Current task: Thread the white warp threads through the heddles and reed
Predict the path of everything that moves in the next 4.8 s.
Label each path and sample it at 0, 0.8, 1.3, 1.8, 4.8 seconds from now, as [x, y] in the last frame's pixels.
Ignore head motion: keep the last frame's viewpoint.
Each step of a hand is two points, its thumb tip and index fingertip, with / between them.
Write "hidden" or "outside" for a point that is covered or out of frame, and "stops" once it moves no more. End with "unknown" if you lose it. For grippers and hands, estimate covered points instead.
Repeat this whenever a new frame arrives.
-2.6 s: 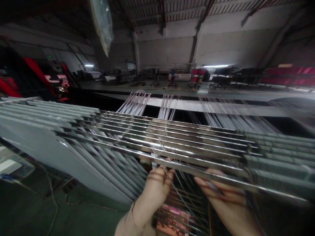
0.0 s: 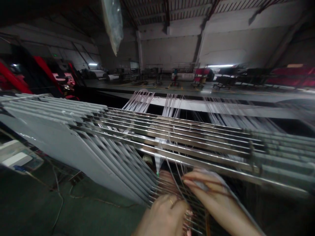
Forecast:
bundle of white warp threads: [213, 178] [231, 195] [231, 190] hidden hidden
left hand: [183, 210]/[187, 213] [166, 195]/[169, 184] [171, 163]/[174, 163] [174, 180]/[180, 180] unknown
right hand: [189, 181]/[183, 181] [202, 180]/[196, 174] [194, 171]/[191, 167] unknown

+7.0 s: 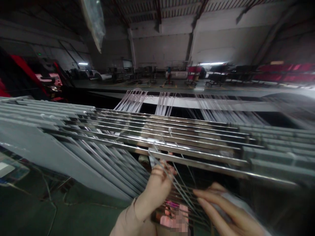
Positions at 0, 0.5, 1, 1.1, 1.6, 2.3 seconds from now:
bundle of white warp threads: hidden [230, 200] [229, 205] [228, 199] [234, 219] [202, 191]
left hand: [168, 170]/[173, 165] [173, 192]/[176, 193] [174, 189]/[176, 199] [176, 208]/[185, 217] [157, 172]/[161, 162] [166, 213]/[174, 221]

